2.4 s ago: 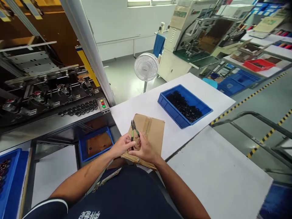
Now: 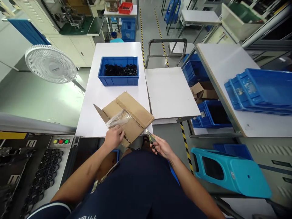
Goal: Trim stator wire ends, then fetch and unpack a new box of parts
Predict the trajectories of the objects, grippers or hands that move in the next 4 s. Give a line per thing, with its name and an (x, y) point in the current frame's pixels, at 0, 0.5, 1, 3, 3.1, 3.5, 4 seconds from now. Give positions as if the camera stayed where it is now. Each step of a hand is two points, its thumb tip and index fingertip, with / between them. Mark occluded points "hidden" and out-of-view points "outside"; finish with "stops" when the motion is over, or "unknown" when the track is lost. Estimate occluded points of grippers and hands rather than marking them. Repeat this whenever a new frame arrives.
green-handled wire cutters: (152, 141) (150, 138) (139, 140) (118, 86) (117, 89) (116, 90) (119, 86)
cardboard box of parts: (125, 119) (126, 120) (128, 121) (129, 122) (128, 124) (128, 126) (131, 120)
left hand: (123, 133)/(122, 136) (121, 135)/(116, 126) (118, 133)/(106, 122) (117, 112)/(119, 115) (127, 108)/(128, 112) (133, 113)/(132, 117) (144, 100)/(142, 103)
right hand: (155, 139)/(152, 136) (154, 138)/(151, 134) (140, 136)/(138, 134) (118, 93)/(117, 94) (116, 94)/(116, 95) (115, 96)/(116, 96) (119, 91)/(118, 93)

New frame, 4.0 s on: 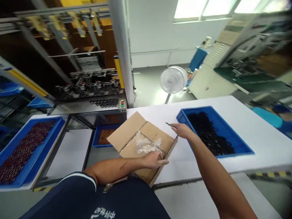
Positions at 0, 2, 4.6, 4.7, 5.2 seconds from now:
green-handled wire cutters: (172, 126) (72, 107) stops
cardboard box of parts: (145, 148) (136, 142) (142, 149) (142, 149) (147, 148)
clear plastic liner bag: (148, 145) (148, 145) (142, 136) (146, 138) (148, 144)
left hand: (169, 161)/(164, 159) (100, 111)/(100, 106) (126, 108)/(126, 107) (135, 112)/(138, 104) (157, 112)/(155, 111)
right hand: (170, 128)/(168, 128) (150, 145)/(152, 148) unknown

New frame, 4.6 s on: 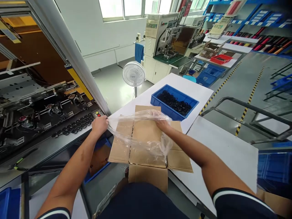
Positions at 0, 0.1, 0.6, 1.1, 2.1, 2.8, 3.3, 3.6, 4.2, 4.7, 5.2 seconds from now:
cardboard box of parts: (147, 146) (147, 146) (149, 142) (148, 142) (148, 148) (148, 147) (148, 143) (149, 142) (148, 144) (137, 132) (141, 131)
clear plastic liner bag: (141, 135) (144, 134) (148, 138) (147, 141) (147, 148) (147, 160) (149, 168) (150, 170) (148, 169) (142, 148) (148, 146)
flat cardboard divider sheet: (147, 134) (147, 134) (147, 134) (147, 134) (147, 134) (147, 134) (147, 134) (147, 134) (147, 141) (141, 131) (142, 131)
left hand: (113, 119)/(112, 117) (126, 117)/(123, 108) (140, 107)/(137, 107) (133, 110)/(131, 112) (129, 132)/(128, 127) (133, 170)/(127, 161) (132, 171)/(130, 171) (133, 173)/(132, 170) (128, 157)/(127, 149) (117, 124)/(119, 123) (125, 152)/(122, 143)

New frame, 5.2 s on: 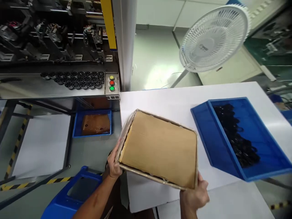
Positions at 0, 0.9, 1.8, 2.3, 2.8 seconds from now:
cardboard box of parts: (157, 149) (149, 86) (166, 105) stops
blue bin of black parts: (240, 139) (240, 139) (239, 137) (194, 157) (164, 164)
clear plastic liner bag: (153, 178) (153, 111) (155, 116) stops
flat cardboard divider sheet: (159, 149) (151, 93) (150, 88) (154, 82) (169, 59)
left hand: (114, 165)/(119, 143) (124, 112)/(123, 105) (140, 107)/(142, 98) (147, 100)/(147, 92) (148, 77)/(144, 71)
right hand: (202, 181)/(199, 171) (185, 94)/(180, 97) (222, 146)/(225, 142) (186, 180)/(182, 171) (151, 196)/(146, 182)

